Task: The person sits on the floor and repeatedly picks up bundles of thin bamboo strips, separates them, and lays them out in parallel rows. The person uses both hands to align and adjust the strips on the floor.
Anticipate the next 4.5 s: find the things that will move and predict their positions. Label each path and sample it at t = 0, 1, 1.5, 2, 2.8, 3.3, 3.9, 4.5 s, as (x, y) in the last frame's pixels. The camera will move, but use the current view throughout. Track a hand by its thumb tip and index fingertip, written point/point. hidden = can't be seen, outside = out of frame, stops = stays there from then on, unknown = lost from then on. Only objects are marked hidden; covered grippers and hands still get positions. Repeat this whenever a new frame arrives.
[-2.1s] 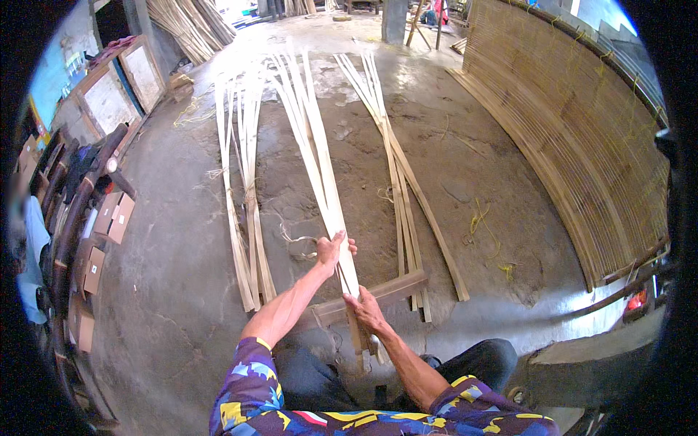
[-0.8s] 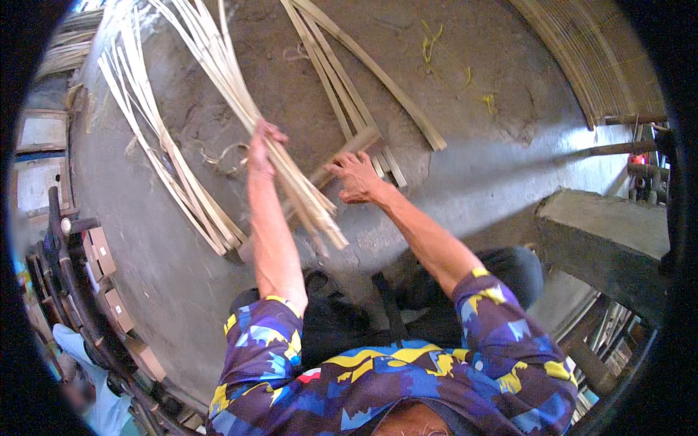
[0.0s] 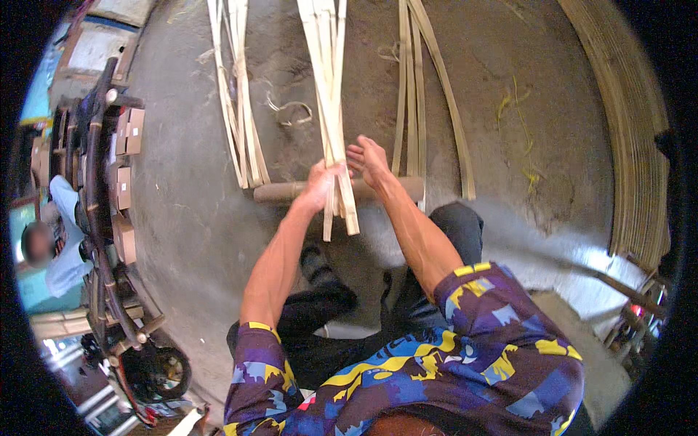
bundle of bamboo strips: (327, 82) (323, 58) (332, 79) (326, 77) (342, 130) (341, 97) (328, 67) (336, 83)
short brown bamboo log: (340, 191) (340, 191) (340, 191) (340, 191) (340, 191) (345, 180) stops
left hand: (341, 163)/(342, 163) (356, 175)/(357, 178) (334, 149)/(334, 148) (336, 150)/(335, 149) (317, 223)/(313, 190) (326, 198)/(326, 175) (305, 151)/(309, 145) (331, 184)/(317, 154)
right hand: (355, 142)/(350, 143) (367, 141)/(376, 130) (380, 149)/(380, 151) (346, 172)/(356, 164) (350, 172)/(360, 154) (354, 174)/(364, 155) (333, 180)/(341, 159) (360, 165)/(369, 157)

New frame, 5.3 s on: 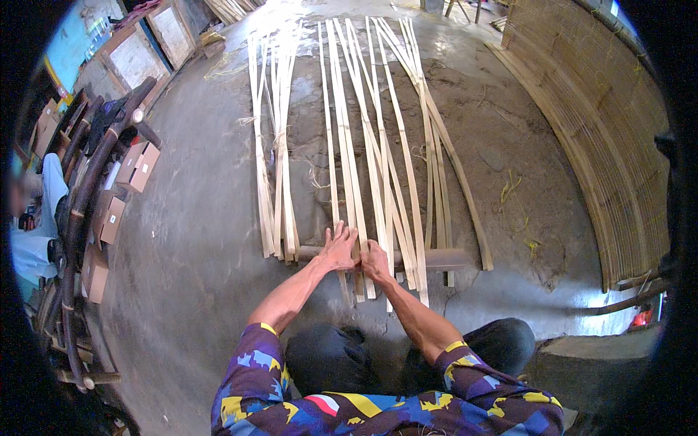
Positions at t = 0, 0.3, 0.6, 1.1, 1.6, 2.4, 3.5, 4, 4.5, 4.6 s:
left hand: (358, 264)/(353, 230) (356, 267)/(353, 232) (365, 266)/(352, 231) (371, 278)/(358, 235) (366, 268)/(365, 245) (357, 244)/(349, 222) (348, 277)/(347, 233) (347, 265)/(342, 233) (349, 256)/(342, 231) (351, 257)/(349, 233)
right hand: (361, 253)/(366, 244) (359, 257)/(368, 242) (386, 242)/(396, 232) (393, 233)/(398, 230) (370, 242)/(374, 230) (382, 244)/(381, 237) (351, 249)/(358, 236) (348, 253)/(355, 239) (354, 258)/(360, 251) (355, 257)/(362, 249)

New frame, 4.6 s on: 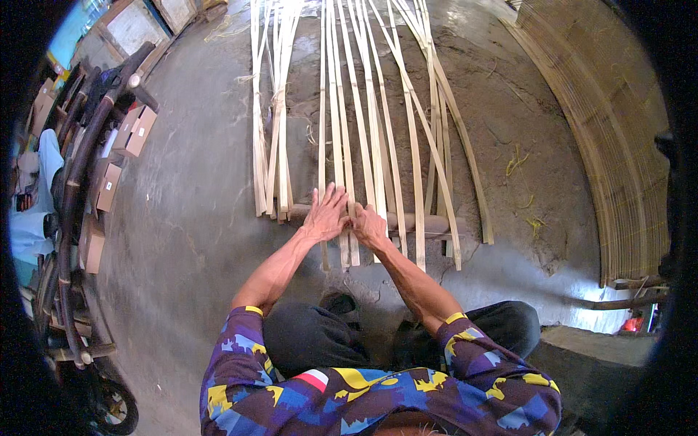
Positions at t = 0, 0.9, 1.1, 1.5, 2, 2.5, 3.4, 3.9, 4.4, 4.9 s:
left hand: (347, 219)/(345, 193) (356, 231)/(350, 196) (356, 239)/(350, 197) (354, 239)/(350, 197) (353, 242)/(352, 194) (370, 240)/(361, 206) (370, 253)/(358, 211) (372, 245)/(360, 205) (371, 266)/(360, 224) (371, 243)/(363, 203)
right hand: (351, 219)/(358, 211) (364, 210)/(370, 199) (362, 208)/(368, 192) (361, 208)/(368, 193) (357, 213)/(365, 200) (393, 210)/(398, 193) (379, 205)/(390, 198) (380, 191)/(390, 182) (377, 151)/(384, 141) (366, 158)/(370, 145)

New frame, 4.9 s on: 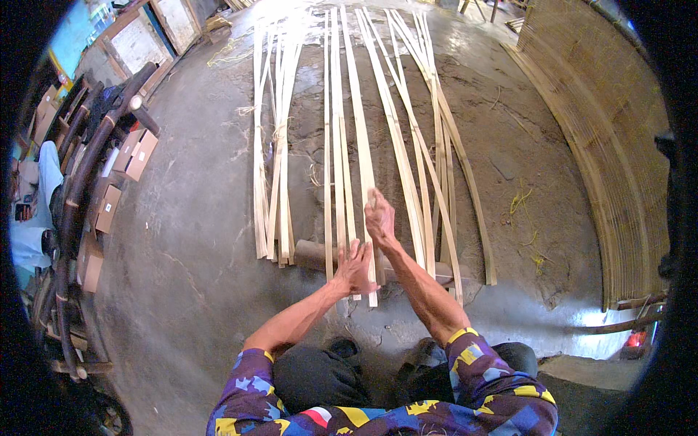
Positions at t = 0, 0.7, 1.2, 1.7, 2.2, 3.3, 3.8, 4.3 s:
bundle of bamboo strips: (358, 150) (354, 149) (353, 152) (346, 150) (343, 151) (351, 153) stops
left hand: (373, 286)/(366, 246) (353, 279)/(350, 248) (361, 282)/(355, 244) (343, 254)/(333, 231) (327, 253)/(319, 237) (362, 280)/(354, 252) (361, 280)/(357, 252) (364, 294)/(358, 255)
right hand: (369, 203)/(373, 188) (353, 250)/(364, 237) (358, 230)/(369, 211) (343, 237)/(352, 221) (339, 250)/(345, 236) (363, 214)/(369, 201) (370, 244)/(375, 233) (383, 231)/(391, 210)

